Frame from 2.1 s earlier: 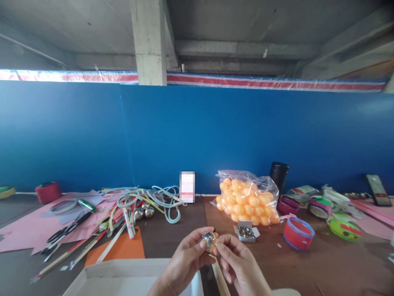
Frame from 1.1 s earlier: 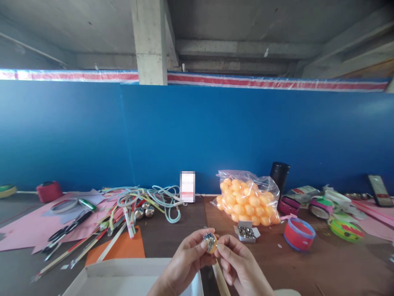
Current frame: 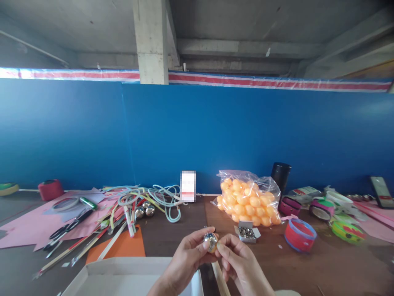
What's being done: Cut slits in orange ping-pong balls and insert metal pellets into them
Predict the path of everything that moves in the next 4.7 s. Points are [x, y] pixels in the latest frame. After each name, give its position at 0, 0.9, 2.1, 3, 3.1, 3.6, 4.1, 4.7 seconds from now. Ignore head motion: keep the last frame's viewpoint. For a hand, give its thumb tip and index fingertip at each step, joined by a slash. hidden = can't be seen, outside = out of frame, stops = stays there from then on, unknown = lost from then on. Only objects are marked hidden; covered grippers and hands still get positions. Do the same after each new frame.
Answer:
orange ping-pong ball studded with metal tacks: [211, 242] [209, 238] [188, 223] stops
small hammer with wooden handle: [217, 266] [217, 266] [210, 238] [211, 236] [211, 235] [209, 238] [210, 236] [208, 239]
left hand: [208, 243]/[215, 230] [204, 237]/[210, 226] [185, 223]/[185, 215] stops
right hand: [221, 242]/[222, 252] [220, 241]/[221, 246] [216, 257]/[213, 247] [217, 257]/[213, 246] [217, 256]/[214, 245] [217, 258]/[212, 247] stops

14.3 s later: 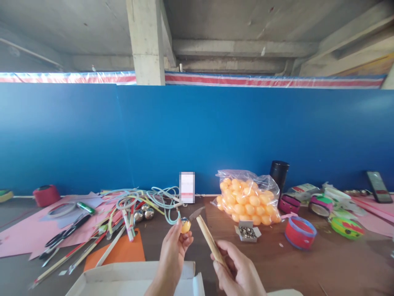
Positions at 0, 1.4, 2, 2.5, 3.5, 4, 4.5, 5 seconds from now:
small hammer with wooden handle: [209, 239] [211, 243] [212, 247] [213, 254] [213, 258] stops
right hand: [217, 261]/[212, 248] [220, 258]/[214, 253] [221, 262]/[215, 257] [220, 265]/[216, 262] [251, 232]/[249, 230] stops

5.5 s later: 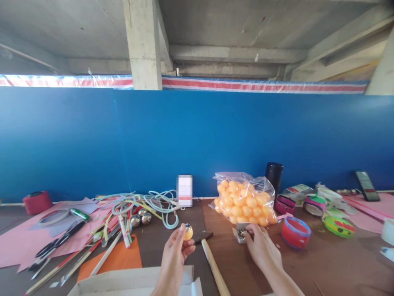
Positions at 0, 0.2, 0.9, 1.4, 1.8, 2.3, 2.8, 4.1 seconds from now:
orange ping-pong ball studded with metal tacks: [187, 232] [187, 232] [188, 232] [188, 232] [188, 232] [189, 233] [188, 232] [198, 238]
small silver thumbtack: hidden hidden hidden hidden hidden hidden [234, 232] [216, 247]
left hand: [187, 226]/[188, 229] [187, 227]/[188, 229] [186, 228]/[188, 229] [186, 227]/[188, 229] [186, 227]/[188, 229] [186, 227]/[188, 229] [186, 228]/[188, 229] [195, 232]/[199, 235]
right hand: [249, 232]/[247, 233] [249, 233]/[247, 234] [249, 231]/[247, 234] [249, 233]/[248, 236] [250, 233]/[248, 236] [250, 232]/[248, 236] [236, 232]/[236, 237] [218, 245]/[216, 249]

